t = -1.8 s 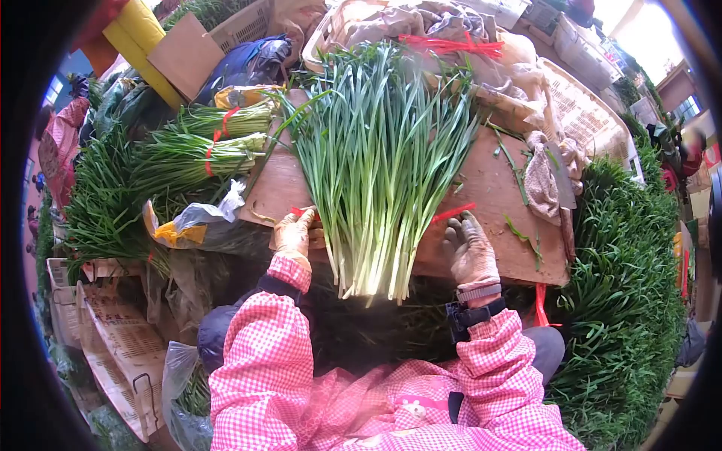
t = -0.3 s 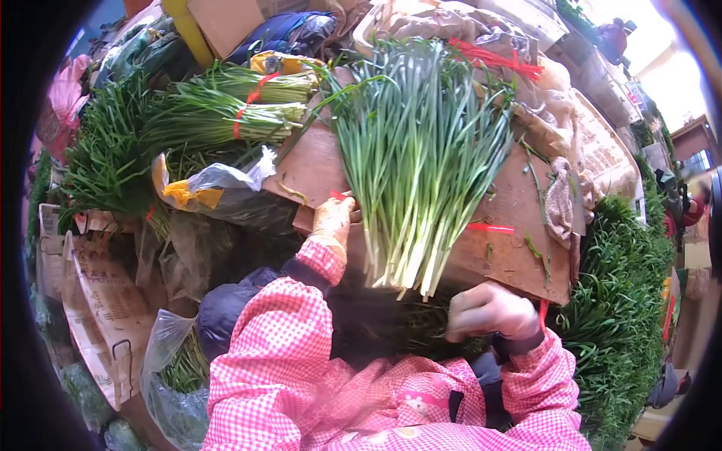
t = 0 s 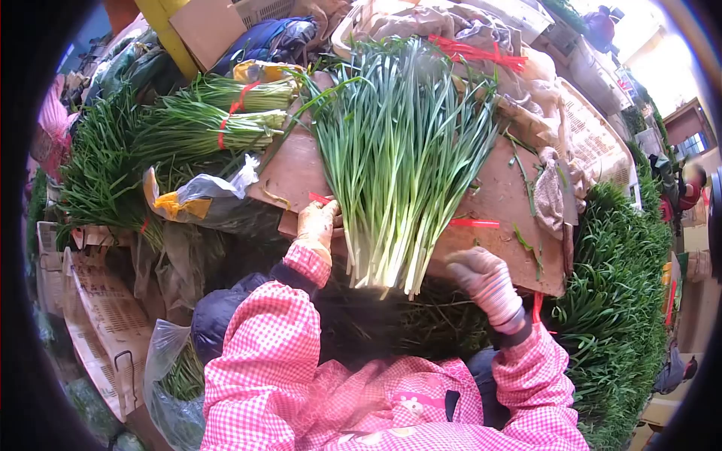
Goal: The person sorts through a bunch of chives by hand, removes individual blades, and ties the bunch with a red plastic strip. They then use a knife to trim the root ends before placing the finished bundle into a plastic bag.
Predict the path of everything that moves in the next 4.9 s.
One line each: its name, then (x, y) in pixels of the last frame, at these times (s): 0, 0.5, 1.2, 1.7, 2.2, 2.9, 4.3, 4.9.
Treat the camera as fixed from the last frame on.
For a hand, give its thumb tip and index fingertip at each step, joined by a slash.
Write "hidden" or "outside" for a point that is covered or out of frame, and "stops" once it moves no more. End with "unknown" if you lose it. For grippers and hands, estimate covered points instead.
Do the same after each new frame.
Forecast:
large bunch of green chives: (397, 158) (397, 162) (398, 158) (394, 148) (388, 150) (400, 155) (399, 136) (392, 138)
red plastic tie strip: (472, 223) (476, 226) (476, 226) (476, 226) (476, 226) (476, 226) (362, 189) (349, 195)
left hand: (338, 199)/(340, 198) (333, 188)/(323, 188) (357, 221)/(333, 191) (349, 220)/(337, 189) (353, 219)/(340, 194) (326, 202)/(328, 194) (339, 181)/(343, 173) (355, 209)/(358, 193)
right hand: (453, 265)/(454, 259) (450, 222)/(450, 219) (438, 203)/(441, 199) (355, 232)/(359, 226) (355, 249)/(357, 245) (474, 258)/(468, 252) (376, 202)/(377, 187) (355, 201)/(346, 186)

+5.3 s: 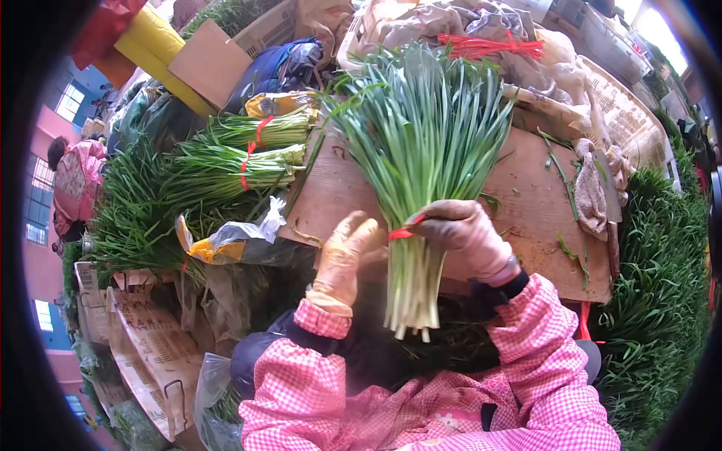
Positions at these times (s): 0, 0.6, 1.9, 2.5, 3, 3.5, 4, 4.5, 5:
large bunch of green chives: (420, 167) (498, 147) (514, 196) (513, 196) (520, 199) (524, 196) (527, 200) stops
red plastic tie strip: (400, 233) (458, 233) (462, 215) (473, 199) (467, 195) (473, 179) (473, 183) (469, 191) (468, 198)
left hand: (372, 224)/(371, 213) (438, 120)/(490, 118) (449, 161)/(450, 186) (378, 223)/(394, 236) (359, 346)/(366, 335) (405, 263)/(396, 250) (379, 326)/(376, 324) (397, 210)/(393, 204) (413, 227)/(411, 218)
right hand: (420, 229)/(413, 223) (498, 277)/(499, 259) (476, 225)/(472, 220) (490, 201)/(485, 198) (470, 197)/(471, 194) (472, 183)/(472, 181) (472, 189)/(472, 189) (474, 196)/(475, 195) (473, 203)/(473, 200)

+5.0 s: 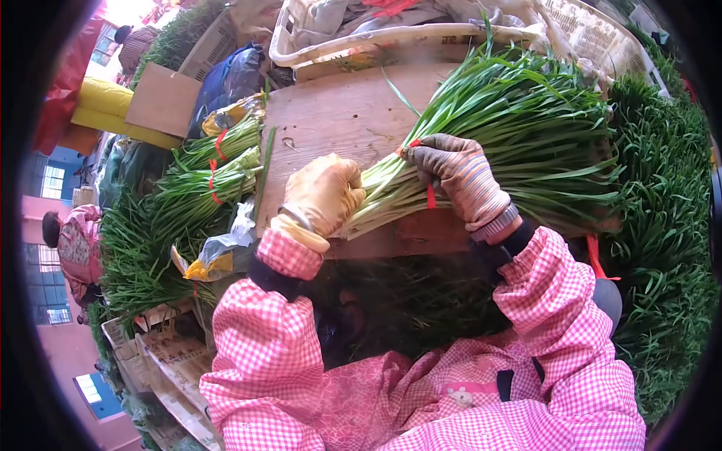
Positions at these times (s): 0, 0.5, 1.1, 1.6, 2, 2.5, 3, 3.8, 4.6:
red plastic tie strip: (407, 148) (408, 147) (409, 146) (411, 151) (414, 150) (420, 148) (422, 159) (422, 155) (430, 159)
left hand: (357, 194)/(353, 186) (350, 186)/(339, 184) (319, 175)/(309, 155) (315, 171)/(324, 155) (416, 212)/(387, 143) (424, 188)/(390, 121) (427, 205)/(397, 132) (424, 198)/(403, 142) (421, 192)/(404, 137)
right hand: (409, 151)/(410, 148) (409, 150)/(408, 149) (409, 151)/(407, 150) (411, 155)/(409, 153) (421, 152)/(417, 152) (419, 154)/(415, 150) (407, 107)/(408, 104) (428, 132)/(427, 121) (439, 164)/(436, 158)

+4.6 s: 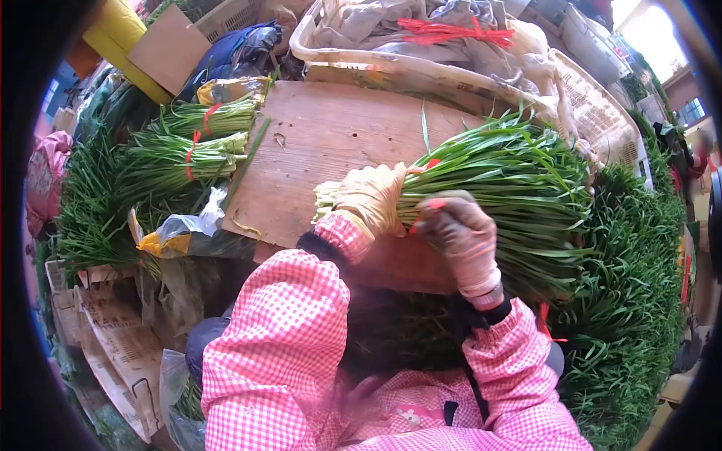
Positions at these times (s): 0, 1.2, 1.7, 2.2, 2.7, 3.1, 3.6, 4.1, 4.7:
large bunch of green chives: (468, 183) (467, 190) (468, 186) (463, 193) (458, 206) (479, 188) (341, 165) (269, 366) hidden
red plastic tie strip: (422, 203) (428, 200) (424, 209) (427, 203) (424, 220) (431, 198) outside (472, 421) hidden
left hand: (401, 230)/(400, 173) (410, 221)/(404, 169) (410, 211)/(398, 185) (417, 208)/(403, 183) (395, 230)/(394, 170) (407, 208)/(373, 163) (608, 200)/(591, 186) unknown
right hand: (433, 214)/(432, 207) (409, 190)/(408, 181) (408, 202)/(413, 174) (406, 191)/(411, 185) (413, 198)/(421, 194) (410, 194)/(418, 189) unknown

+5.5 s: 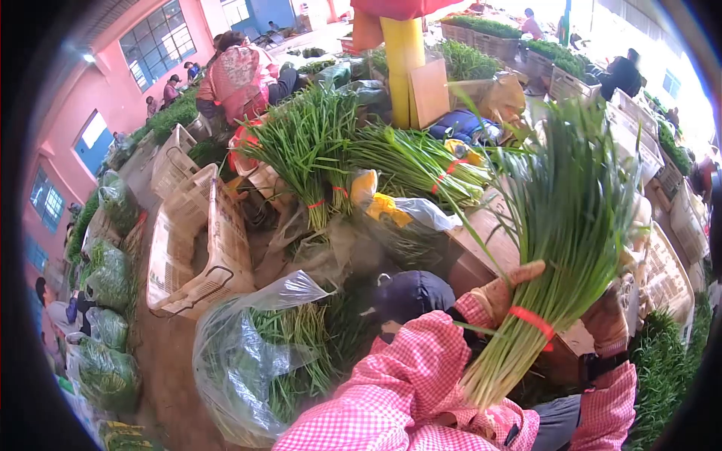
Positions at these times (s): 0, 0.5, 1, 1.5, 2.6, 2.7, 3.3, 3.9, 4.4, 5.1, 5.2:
large bunch of green chives: (558, 242) (500, 166) (375, 144) (323, 159) (323, 159) (323, 159) (323, 159) (323, 159) hidden hidden hidden
red plastic tie strip: (532, 321) (474, 244) (385, 234) (328, 200) (328, 200) (328, 200) (328, 200) hidden hidden hidden hidden
clear plastic bag of loose chives: (269, 359) (269, 359) (269, 359) (269, 359) (269, 359) (269, 359) (269, 359) (259, 335) stops
left hand: (538, 260)/(563, 276) (412, 163)/(454, 161) (337, 165)/(345, 146) (287, 198)/(293, 205) (408, 331)/(414, 346) (373, 375)/(385, 393) (290, 358)/(291, 354) (248, 306)/(252, 307) (271, 314)/(267, 308) (256, 320)/(247, 306) (260, 337)/(244, 319)
right hand: (611, 282)/(589, 266) (548, 161)/(534, 148) (385, 141)/(386, 134) (365, 180)/(368, 173) (454, 292)/(450, 286) (458, 292)/(454, 285) (316, 312)/(317, 307) (301, 303)/(303, 292) (329, 325)/(326, 327) (321, 314)/(316, 312) (325, 318)/(320, 317)

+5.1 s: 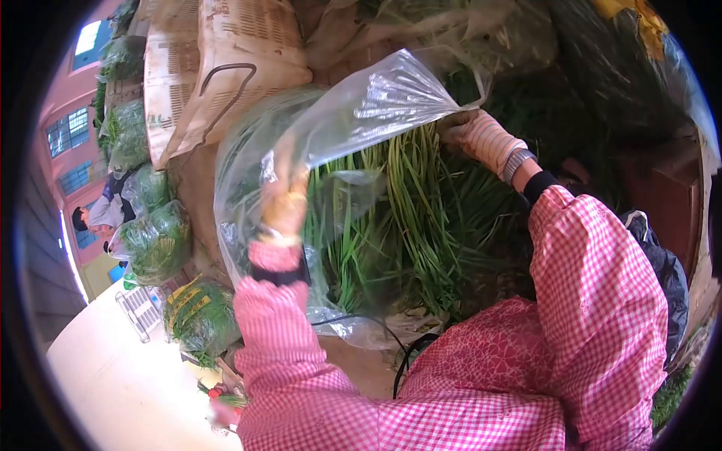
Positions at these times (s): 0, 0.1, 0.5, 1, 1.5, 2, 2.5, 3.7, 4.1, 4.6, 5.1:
clear plastic bag of loose chives: (316, 186) (319, 187) (306, 190) (302, 186) (302, 160) (316, 168) (326, 156) (310, 181) stops
handful of yellowish untied chives: (420, 203) (420, 203) (420, 203) (420, 203) (410, 190) (407, 186) (420, 179) (441, 189) (446, 193) (446, 186) (435, 200)
left hand: (307, 166)/(287, 135) (320, 209)/(281, 178) (290, 215)/(251, 203) (274, 211)/(239, 200) (301, 227)/(268, 198) (335, 148)/(318, 142) (358, 154)/(352, 134) (404, 137)/(406, 125) (425, 158)/(394, 134) (388, 130)/(402, 127) (401, 163)/(404, 151)
right hand: (441, 133)/(432, 127) (446, 141)/(437, 137) (441, 139)/(435, 135) (429, 171)/(421, 163) (398, 133)/(416, 126) (389, 138)/(390, 129) (411, 142)/(403, 131) (422, 156)/(416, 134) (417, 144)/(421, 129) (419, 149)/(425, 125) (408, 169)/(411, 145)

